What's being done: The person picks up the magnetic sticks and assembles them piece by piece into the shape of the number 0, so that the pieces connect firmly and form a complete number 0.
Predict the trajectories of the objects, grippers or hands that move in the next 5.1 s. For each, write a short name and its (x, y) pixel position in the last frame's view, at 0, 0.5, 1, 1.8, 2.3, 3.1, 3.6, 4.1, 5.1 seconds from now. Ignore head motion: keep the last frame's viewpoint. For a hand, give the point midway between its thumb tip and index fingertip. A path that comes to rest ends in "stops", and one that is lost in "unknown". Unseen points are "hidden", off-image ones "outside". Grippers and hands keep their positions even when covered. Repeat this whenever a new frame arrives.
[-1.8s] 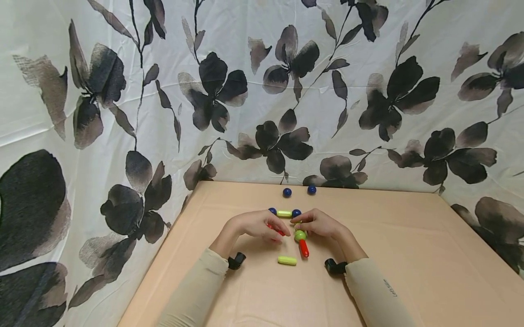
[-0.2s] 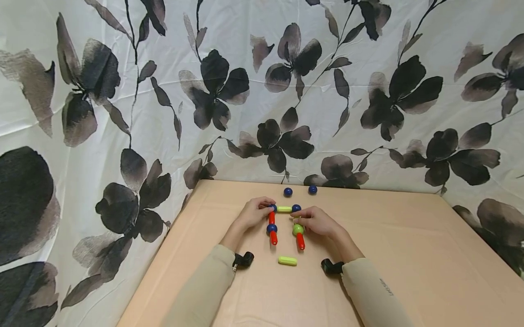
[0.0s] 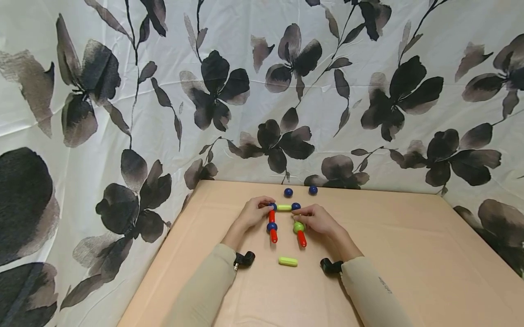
blue magnetic ball: (313, 190) (313, 190) (311, 191) (315, 200) (309, 213) (306, 250) stops
right hand: (293, 217) (312, 191) (309, 191) (310, 202) (304, 217) (298, 253) (298, 253) (296, 251) (290, 193)

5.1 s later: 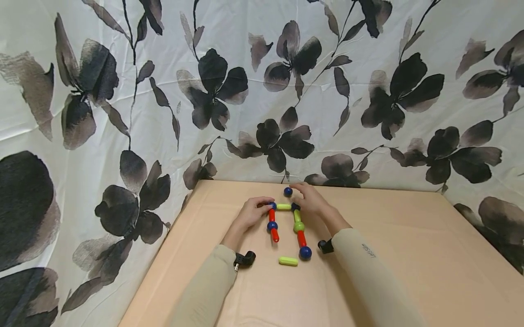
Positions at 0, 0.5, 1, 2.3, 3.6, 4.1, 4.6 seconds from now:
blue magnetic ball: (288, 192) (288, 192) (290, 197) (287, 241) (277, 244) (276, 250) (276, 250)
right hand: (290, 193) (285, 192) (284, 198) (283, 241) (274, 243) (275, 236) (287, 260)

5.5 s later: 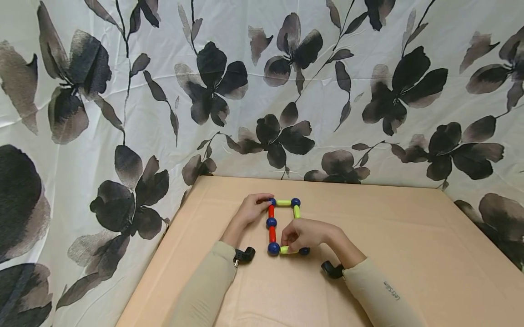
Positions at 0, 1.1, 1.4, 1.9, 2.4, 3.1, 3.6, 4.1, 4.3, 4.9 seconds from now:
left hand: (271, 200) (270, 201) (275, 218) (278, 218) (280, 221) (281, 218) stops
right hand: (285, 252) (292, 219) (292, 219) (292, 220) (293, 220) (292, 219) (273, 245) (270, 250) (271, 250) (288, 219)

